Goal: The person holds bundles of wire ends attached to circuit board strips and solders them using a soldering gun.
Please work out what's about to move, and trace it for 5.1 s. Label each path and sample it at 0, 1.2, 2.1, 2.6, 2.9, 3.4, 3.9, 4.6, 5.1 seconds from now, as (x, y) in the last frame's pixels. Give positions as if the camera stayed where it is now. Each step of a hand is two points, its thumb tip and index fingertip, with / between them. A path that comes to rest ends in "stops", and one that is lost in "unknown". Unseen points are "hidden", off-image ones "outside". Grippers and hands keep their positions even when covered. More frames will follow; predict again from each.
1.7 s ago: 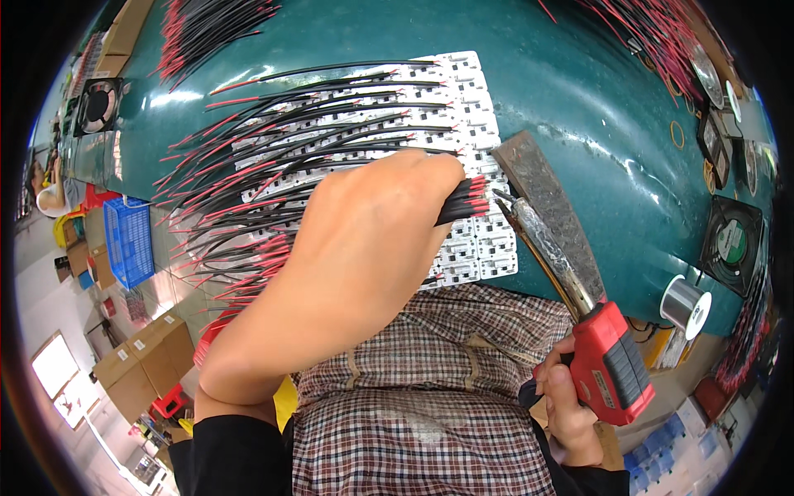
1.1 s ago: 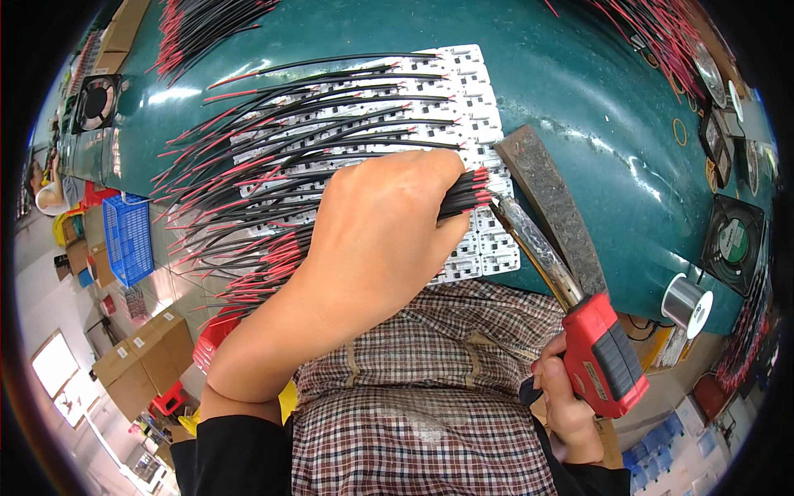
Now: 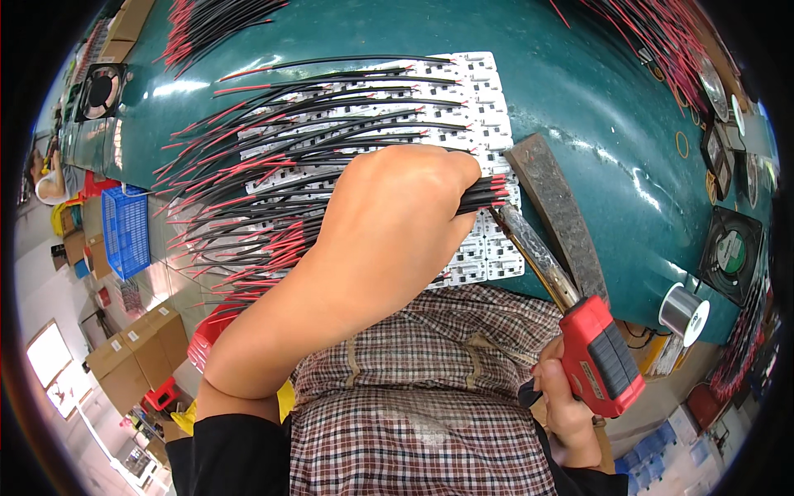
red soldering gun: (584, 321) (594, 327) (600, 337) (574, 337) (570, 334) (578, 339) (576, 338) (602, 344) (587, 356)
bundle of black and red wires: (471, 197) (482, 206) (465, 214) (470, 229) (470, 229) (475, 224) (478, 229) (470, 202) (469, 254)
left hand: (466, 210)/(453, 196) (452, 211)/(457, 191) (450, 201)/(460, 179) (463, 243)/(446, 222) (460, 232)/(453, 219) (463, 237)/(451, 221) (457, 235)/(453, 227) (465, 222)/(453, 191) (468, 259)/(459, 238)
right hand: (541, 363)/(550, 358) (543, 369)/(555, 346) (548, 374)/(561, 350) (523, 383)/(533, 365) (522, 380)/(530, 363) (525, 382)/(535, 368) (525, 382)/(533, 369) (547, 382)/(557, 370) (529, 392)/(534, 382)

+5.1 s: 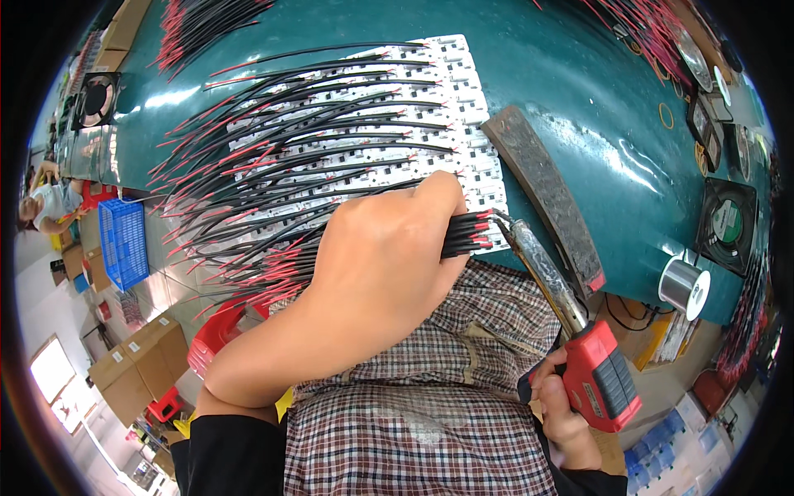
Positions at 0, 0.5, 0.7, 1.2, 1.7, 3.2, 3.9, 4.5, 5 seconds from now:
red soldering gun: (588, 341) (568, 333) (566, 332) (570, 335) (581, 341) (575, 349) (561, 345) (564, 349) (567, 352)
bundle of black and red wires: (457, 236) (458, 225) (460, 226) (459, 221) (465, 225) (455, 240) (458, 244) (463, 234) (478, 243)
left hand: (457, 242)/(444, 219) (444, 230)/(442, 213) (447, 231)/(444, 212) (455, 236)/(442, 217) (451, 238)/(441, 219) (450, 253)/(446, 230) (449, 250)/(446, 232) (449, 246)/(448, 225) (456, 261)/(449, 240)
right hand: (531, 381)/(535, 370) (519, 380)/(528, 363) (518, 380)/(526, 364) (522, 382)/(528, 366) (529, 381)/(532, 375) (523, 389)/(526, 374) stops

